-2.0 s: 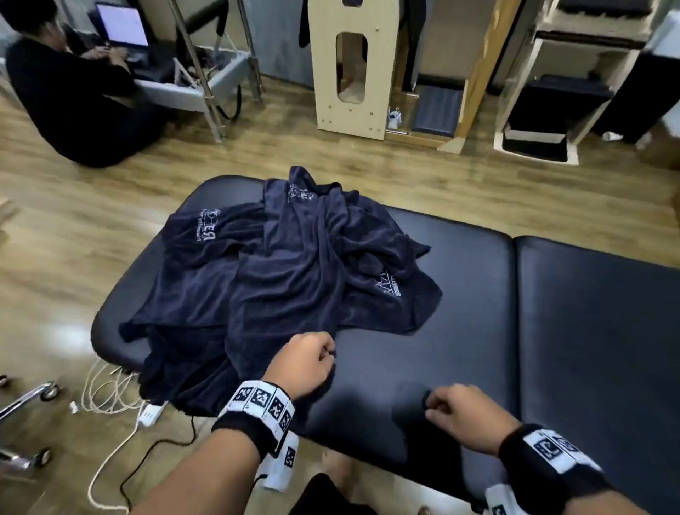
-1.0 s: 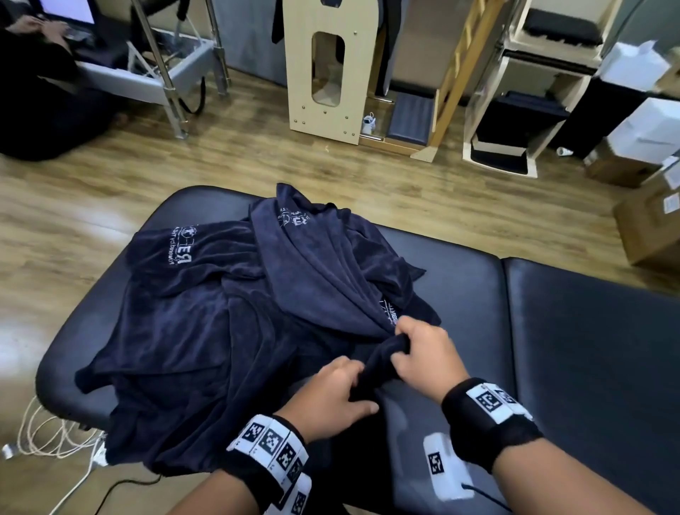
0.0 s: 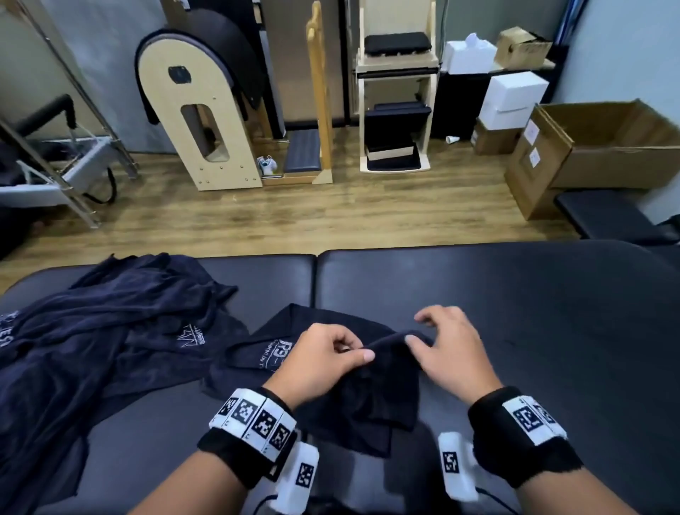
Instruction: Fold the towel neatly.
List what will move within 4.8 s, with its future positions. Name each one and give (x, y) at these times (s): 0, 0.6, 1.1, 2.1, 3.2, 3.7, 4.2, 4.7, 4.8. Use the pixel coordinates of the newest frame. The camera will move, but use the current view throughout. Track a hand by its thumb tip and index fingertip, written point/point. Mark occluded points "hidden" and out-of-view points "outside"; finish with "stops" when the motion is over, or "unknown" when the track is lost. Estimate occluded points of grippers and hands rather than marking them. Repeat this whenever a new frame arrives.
navy towel with white logo: (335, 382) (354, 384) (377, 363) (335, 322) (269, 108) (371, 218) (417, 382) (439, 470) (434, 457)
left hand: (372, 355)/(360, 357) (392, 347)/(391, 336) (394, 316)/(397, 293) (263, 253)/(273, 248) outside (227, 203)/(239, 197) (309, 446)/(309, 449) (327, 422)/(325, 431) (331, 385)/(332, 394)
right hand: (408, 339)/(414, 324) (414, 347)/(432, 345) (428, 309)/(421, 304) (441, 284)/(456, 274) outside (507, 202)/(487, 182) (563, 459)/(542, 463) (563, 429)/(554, 444) (543, 392)/(531, 403)

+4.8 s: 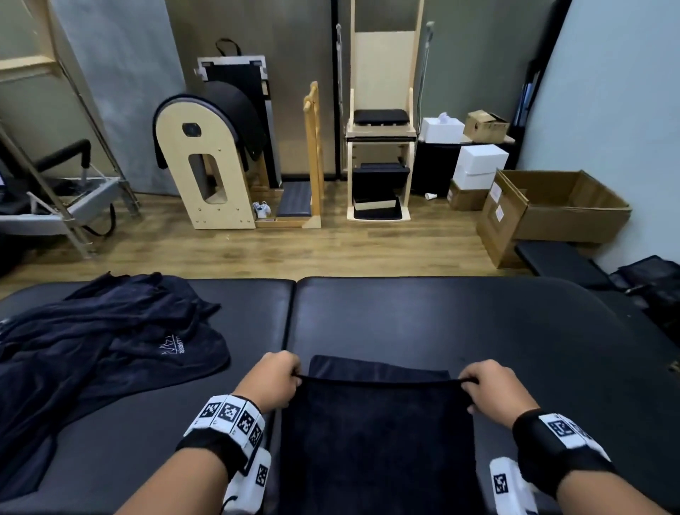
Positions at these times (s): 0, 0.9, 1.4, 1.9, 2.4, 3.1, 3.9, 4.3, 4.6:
navy towel with white logo: (377, 441) (372, 409) (366, 316) (371, 261) (376, 361) (365, 345) (387, 371) (392, 367) (395, 352)
left hand: (293, 376)/(292, 384) (317, 361)/(317, 363) (303, 267)/(303, 269) (290, 279)/(299, 280) (306, 395)/(303, 397) (313, 341)/(319, 331) (343, 426)/(352, 417) (346, 436)/(353, 415) (351, 420)/(354, 411)
right hand: (472, 386)/(461, 395) (440, 385)/(438, 383) (446, 286)/(454, 282) (453, 282)/(445, 277) (462, 406)/(461, 395) (412, 349)/(412, 337) (393, 393)/(391, 383) (392, 468)/(397, 429) (411, 416)/(406, 406)

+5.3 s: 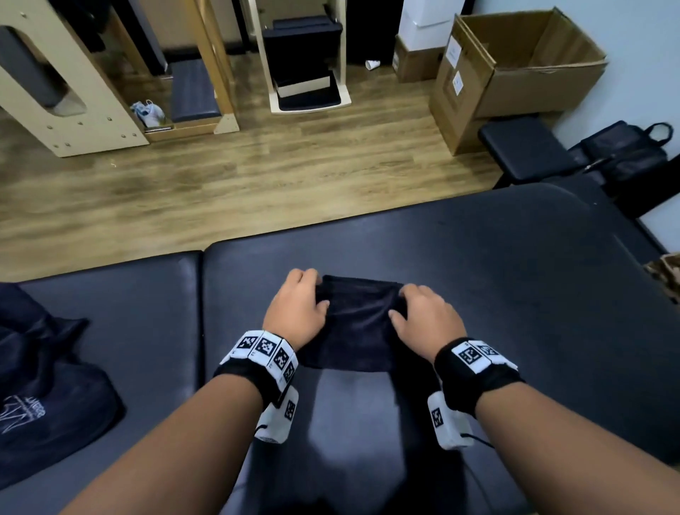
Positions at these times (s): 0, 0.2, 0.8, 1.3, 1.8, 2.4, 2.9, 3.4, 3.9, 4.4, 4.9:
navy towel with white logo: (358, 324) (355, 325) (362, 326) (412, 351) (535, 274) (547, 219) (540, 217) stops
left hand: (328, 300)/(319, 282) (329, 318)/(304, 314) (334, 317)/(314, 322) (395, 348)/(384, 350) (526, 274)/(520, 279) (553, 244)/(540, 216) (513, 345)/(497, 344) outside outside outside outside
right hand: (391, 310)/(402, 297) (383, 330)/(404, 314) (389, 336)/(405, 334) (457, 353)/(460, 352) (585, 272)/(586, 274) (598, 231)/(589, 217) (595, 307)/(583, 301) (567, 502)/(534, 474) outside outside outside

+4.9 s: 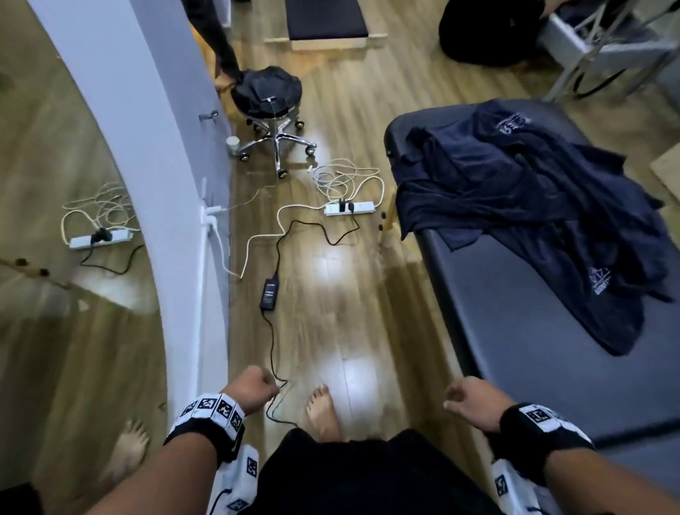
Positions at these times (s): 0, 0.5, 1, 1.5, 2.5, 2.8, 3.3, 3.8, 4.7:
navy towel with white logo: (483, 202) (483, 202) (483, 202) (494, 181) (582, 266) (627, 325) outside outside outside
left hand: (273, 391)/(270, 397) (325, 275)/(321, 275) (427, 192)/(424, 193) (483, 184)/(484, 172) (568, 221)/(577, 222) (644, 281)/(662, 278) outside outside outside
right hand: (442, 404)/(446, 400) (450, 298)/(452, 301) (484, 205)/(487, 190) (499, 174)/(513, 175) (626, 322)/(632, 330) outside outside outside outside

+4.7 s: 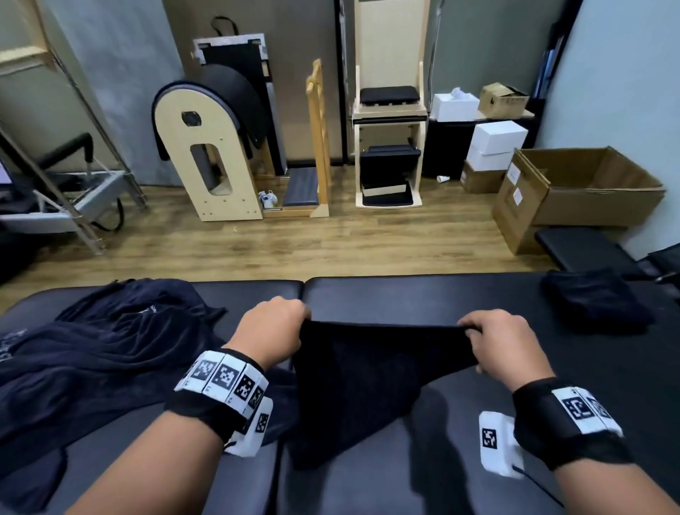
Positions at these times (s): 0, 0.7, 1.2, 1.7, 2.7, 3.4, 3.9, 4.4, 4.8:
navy towel with white logo: (351, 382) (314, 283) (305, 138) (369, 328) (400, 421) (380, 352) (382, 354) (381, 355) (362, 260)
left hand: (286, 329)/(301, 330) (266, 201)/(275, 203) (218, 94)/(225, 79) (285, 359)/(286, 365) (315, 405)/(304, 403) (312, 290)/(309, 294) (322, 295)/(320, 293) (320, 299)/(323, 296) (301, 224)/(308, 222)
right hand: (474, 332)/(457, 332) (400, 224)/(402, 230) (413, 100)/(409, 96) (474, 376)/(470, 380) (498, 426)/(504, 431) (443, 283)/(437, 286) (422, 289)/(418, 287) (425, 292)/(420, 292) (434, 218)/(427, 220)

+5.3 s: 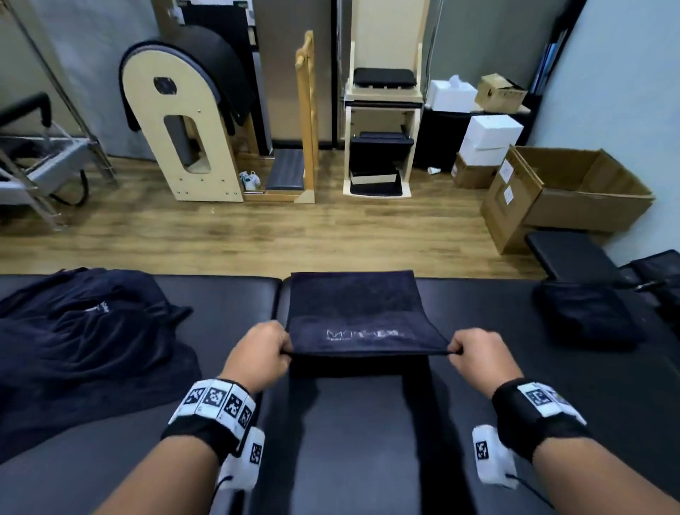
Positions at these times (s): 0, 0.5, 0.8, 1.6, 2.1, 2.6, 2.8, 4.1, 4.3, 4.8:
navy towel with white logo: (359, 315) (379, 433) (382, 431) (366, 394) (375, 403) (414, 438) (417, 439) (422, 379) (422, 382) (441, 397)
left hand: (278, 363)/(285, 363) (298, 495)/(298, 501) (301, 450)/(302, 454) (305, 371)/(310, 359) (305, 411)/(300, 408) outside/(364, 506) outside/(380, 496) (399, 336)/(381, 334) (403, 368)/(379, 367) (424, 389)/(406, 387)
right hand: (459, 360)/(455, 364) (486, 478)/(483, 483) (482, 443)/(482, 449) (419, 391)/(420, 385) (403, 408)/(400, 382) (452, 498)/(438, 465) outside (456, 359)/(467, 350) (449, 379)/(462, 388) (466, 405)/(469, 398)

